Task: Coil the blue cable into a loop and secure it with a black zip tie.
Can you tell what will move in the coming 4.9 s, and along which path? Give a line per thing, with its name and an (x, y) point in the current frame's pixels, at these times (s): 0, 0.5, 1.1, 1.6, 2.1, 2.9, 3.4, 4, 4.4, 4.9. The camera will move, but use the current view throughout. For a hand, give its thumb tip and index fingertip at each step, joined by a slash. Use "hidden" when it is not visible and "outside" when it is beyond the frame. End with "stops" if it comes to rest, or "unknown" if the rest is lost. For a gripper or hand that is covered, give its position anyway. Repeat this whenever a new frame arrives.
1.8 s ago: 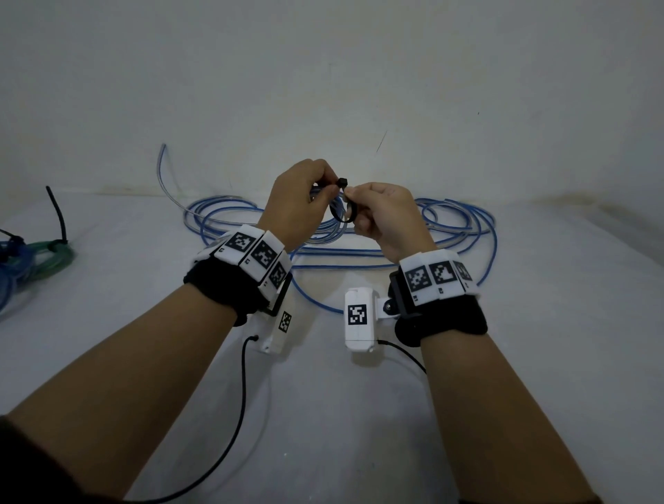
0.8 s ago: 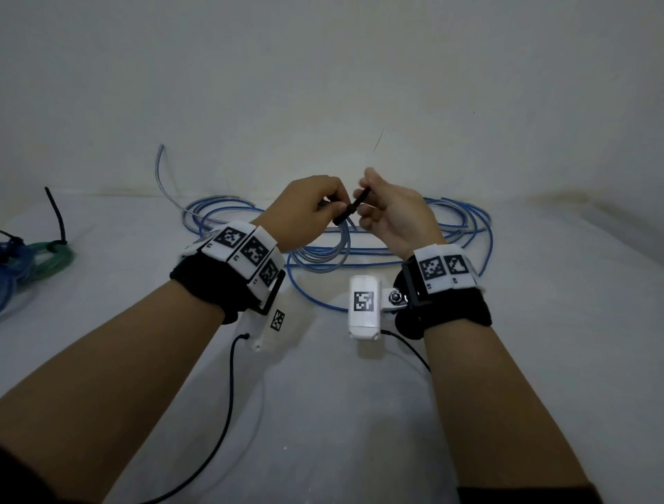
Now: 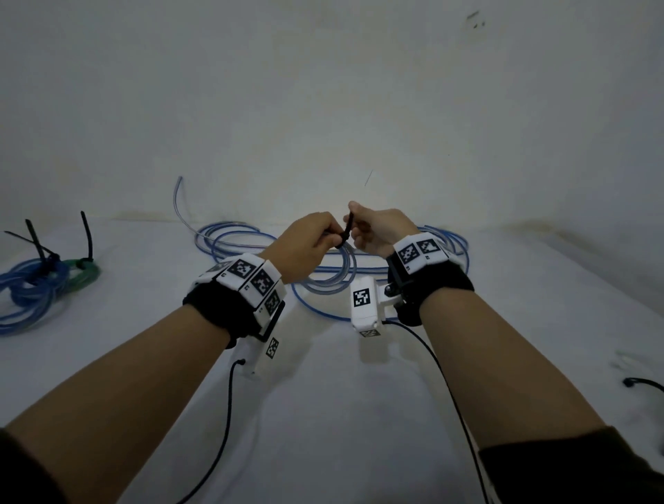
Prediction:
blue cable: (332, 272) (307, 266) (193, 247) (25, 283) outside outside stops
black zip tie: (348, 228) (324, 198) (179, 178) (44, 214) (20, 251) outside stops
blue cable: hidden hidden hidden (319, 317) (319, 317) (319, 317) (325, 251) (333, 196) (318, 175) (285, 227)
left hand: (335, 233)/(338, 236) (310, 223)/(312, 224) (179, 192)/(199, 204) (10, 248)/(11, 246) outside (272, 237)/(271, 237) (306, 258)/(308, 253) (301, 236)/(309, 245) (288, 195)/(298, 210) (284, 178)/(295, 192)
right hand: (346, 208)/(348, 223) (309, 205)/(321, 218) (196, 211)/(196, 226) (34, 271)/(43, 262) outside/(27, 313) (305, 302)/(322, 294) (341, 260)/(340, 261) (365, 195)/(356, 190) (364, 195)/(356, 196) (306, 235)/(300, 233)

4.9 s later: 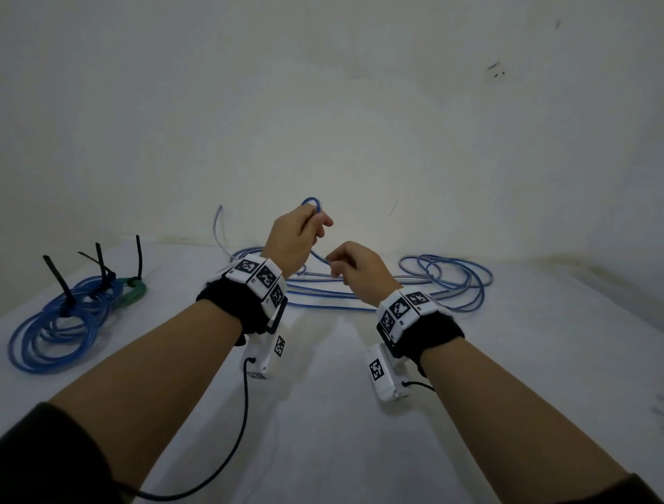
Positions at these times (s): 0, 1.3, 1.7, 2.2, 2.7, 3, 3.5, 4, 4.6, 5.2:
blue cable: (320, 256) (330, 251) (333, 242) (322, 211) (289, 216) (289, 220) (310, 243) (313, 241) (312, 219) (289, 211)
left hand: (319, 212)/(328, 224) (320, 233)/(322, 259) (319, 231)/(318, 251) (294, 205)/(297, 218) (288, 195)/(296, 204) (298, 219)/(298, 230) (304, 225)/(306, 239) (314, 221)/(306, 248) (288, 196)/(294, 215) (287, 188)/(299, 203)
right hand: (336, 263)/(330, 261) (339, 242)/(338, 246) (374, 234)/(368, 240) (378, 237)/(374, 238) (317, 247)/(305, 255) (322, 255)/(317, 250) (329, 240)/(329, 232) (341, 240)/(340, 241) (374, 232)/(374, 233) (340, 252)/(337, 255)

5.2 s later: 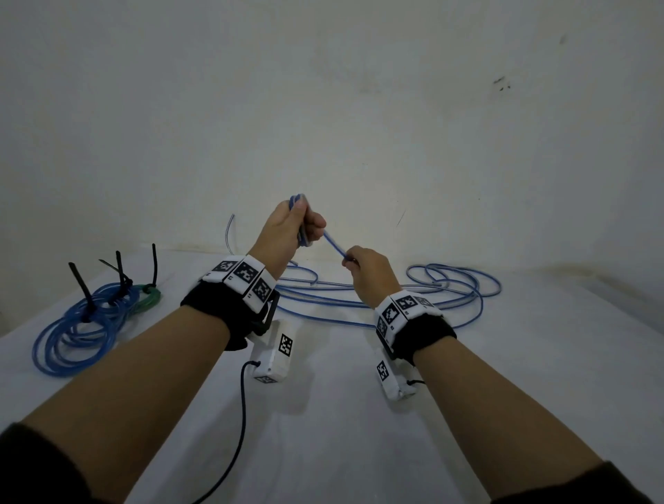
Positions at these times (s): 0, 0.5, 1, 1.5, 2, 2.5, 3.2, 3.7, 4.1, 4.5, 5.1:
blue cable: (302, 221) (307, 230) (299, 221) (319, 265) (329, 253) (300, 230) (324, 250) (353, 279) (417, 285) (538, 318) (649, 373)
left hand: (300, 199)/(311, 213) (320, 229)/(317, 241) (305, 210)/(311, 221) (319, 243)/(316, 265) (318, 219)/(322, 241) (283, 204)/(296, 216) (324, 223)/(330, 244) (353, 233)/(357, 267) (410, 255)/(416, 267) (532, 279)/(542, 300) (637, 327)/(645, 350)
right hand: (350, 261)/(347, 264) (337, 269)/(322, 259) (354, 287)/(333, 276) (350, 265)/(347, 260) (366, 260)/(364, 257) (347, 281)/(331, 271) (342, 268)/(338, 265) (355, 252)/(351, 249) (424, 253)/(427, 254) (549, 282)/(555, 283) outside

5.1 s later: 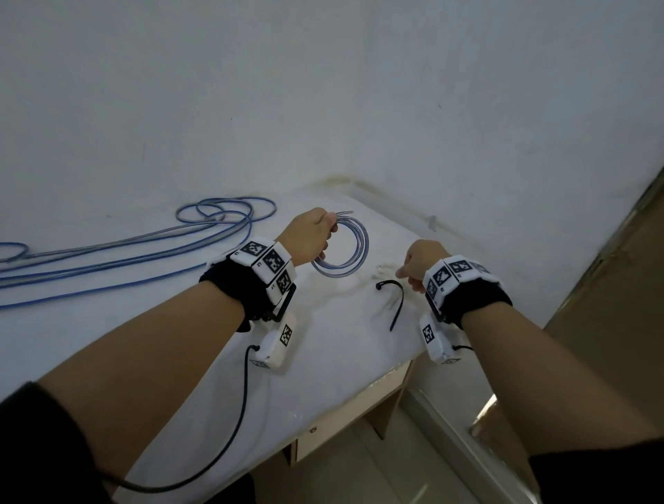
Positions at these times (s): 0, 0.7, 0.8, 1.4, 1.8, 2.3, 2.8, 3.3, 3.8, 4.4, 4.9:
blue cable: (340, 246) (260, 216) (225, 210) outside outside outside outside outside outside outside outside
black zip tie: (400, 296) (311, 220) (255, 194) (12, 156) outside outside outside outside outside outside outside
left hand: (331, 213)/(334, 230) (241, 185)/(249, 202) (202, 179)/(211, 196) outside outside outside outside outside outside outside outside
right hand: (398, 274)/(411, 275) (318, 229)/(313, 233) (279, 219)/(275, 219) (15, 189)/(6, 199) outside outside outside outside outside outside outside

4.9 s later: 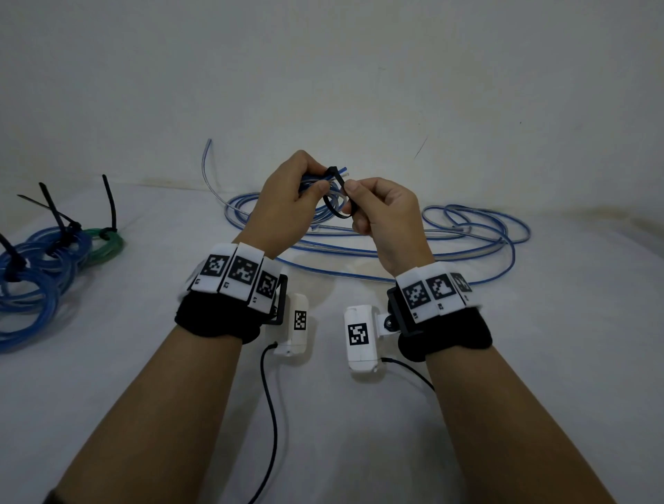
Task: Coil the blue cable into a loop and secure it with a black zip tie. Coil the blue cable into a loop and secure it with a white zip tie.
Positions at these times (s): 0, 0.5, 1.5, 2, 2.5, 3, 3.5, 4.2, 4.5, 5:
blue cable: (321, 200) (331, 206) (329, 226) (343, 222) (341, 225) (350, 231) (301, 189) (28, 288) outside outside
black zip tie: (338, 194) (344, 189) (340, 163) (353, 169) (352, 167) (364, 170) (294, 136) (12, 191) outside outside
left hand: (322, 180)/(322, 177) (333, 186)/(335, 184) (321, 179)/(332, 178) (338, 180)/(342, 191) (343, 190)/(346, 189) (354, 196)/(354, 198) (308, 155)/(307, 160) outside/(20, 220) outside outside
right hand: (350, 184)/(344, 194) (354, 176)/(351, 184) (370, 147)/(346, 170) (349, 167)/(350, 175) (341, 168)/(341, 179) (352, 178)/(359, 188) (329, 161)/(320, 178) (41, 233)/(58, 233) outside (79, 284)/(89, 289)

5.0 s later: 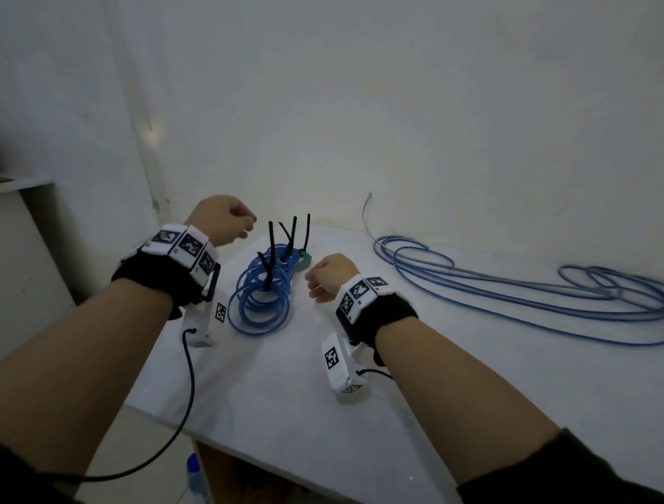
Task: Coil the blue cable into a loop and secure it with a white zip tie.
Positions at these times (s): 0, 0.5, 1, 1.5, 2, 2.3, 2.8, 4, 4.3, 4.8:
blue cable: (498, 318) (498, 318) (507, 279) (560, 219) (586, 194) (584, 207) (599, 178) (590, 237) (595, 232) (598, 233)
left hand: (252, 217)/(255, 219) (429, 227)/(425, 231) (440, 273)/(438, 266) (477, 231)/(480, 235) (477, 217)/(487, 230) (498, 217)/(498, 227) (489, 249)/(495, 260) (501, 220)/(493, 251) (501, 227)/(511, 254) (505, 220)/(520, 234)
right hand: (311, 278)/(311, 284) (456, 293)/(458, 288) (501, 292)/(497, 291) (527, 227)/(520, 228) (539, 220)/(543, 191) (537, 214)/(531, 210) (579, 209)/(558, 210) (518, 240)/(507, 245) (533, 229)/(529, 233) (550, 233)/(541, 230)

